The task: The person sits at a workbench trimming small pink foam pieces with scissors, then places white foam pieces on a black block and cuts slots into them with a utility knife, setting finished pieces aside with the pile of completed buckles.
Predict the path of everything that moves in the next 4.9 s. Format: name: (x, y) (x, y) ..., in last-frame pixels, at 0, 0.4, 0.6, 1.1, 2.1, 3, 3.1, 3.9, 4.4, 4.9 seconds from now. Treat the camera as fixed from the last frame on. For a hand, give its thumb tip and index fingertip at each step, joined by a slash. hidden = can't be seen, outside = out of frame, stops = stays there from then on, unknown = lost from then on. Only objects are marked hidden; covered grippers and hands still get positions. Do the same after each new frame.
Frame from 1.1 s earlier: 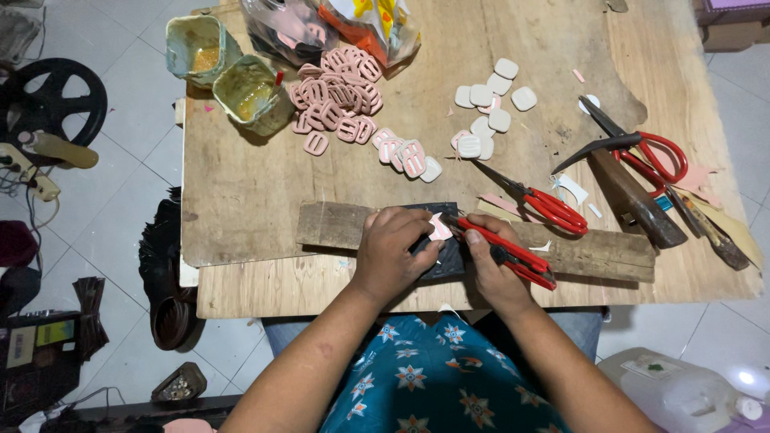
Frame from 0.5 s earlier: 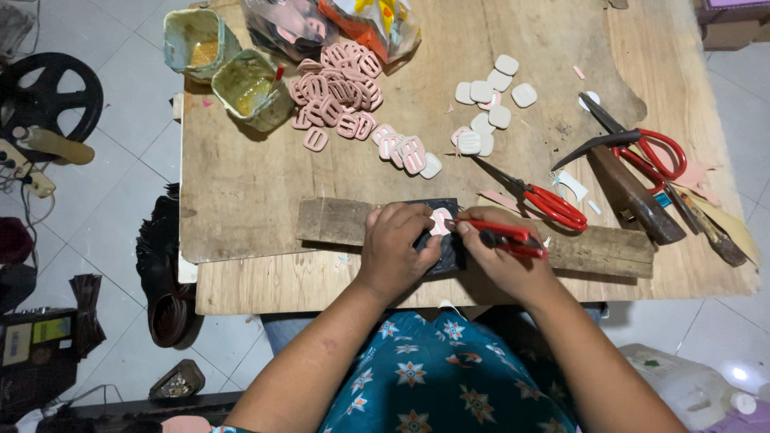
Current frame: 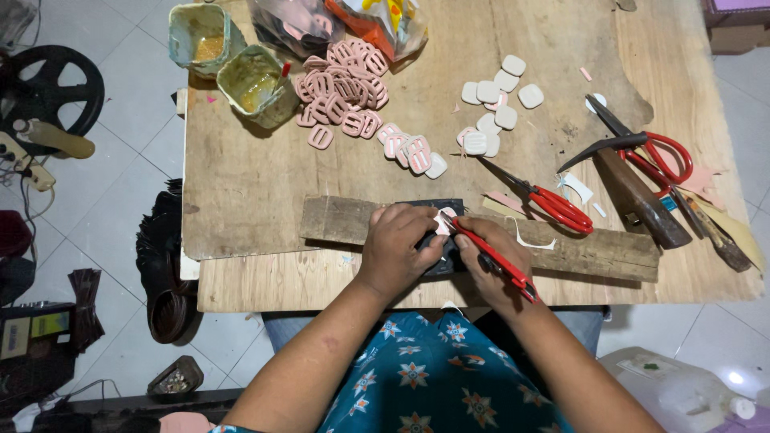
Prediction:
red utility knife: (491, 255) (479, 262) (480, 259) (528, 220) (526, 217) (528, 218) (530, 218) (496, 247) (499, 239) (486, 259)
pink and white foam buckle: (445, 220) (445, 220) (446, 218) (445, 219) hidden (433, 156) stops
pink and white foam buckle: (475, 142) (475, 142) (475, 142) (475, 142) (475, 142) (445, 222) stops
left hand: (441, 241)/(434, 228) (440, 240)/(434, 228) (441, 238)/(434, 227) (438, 235)/(428, 214) (445, 153)/(449, 145) (425, 243)/(432, 226) (438, 250)/(431, 229) (440, 241)/(434, 229) stops
right hand: (460, 240)/(466, 222) (450, 243)/(454, 227) (451, 245)/(451, 228) (503, 204)/(506, 190) (502, 206)/(501, 194) (503, 207)/(503, 194) (506, 207)/(504, 193) (464, 232)/(465, 217) (467, 229)/(469, 213) (457, 243)/(463, 226)

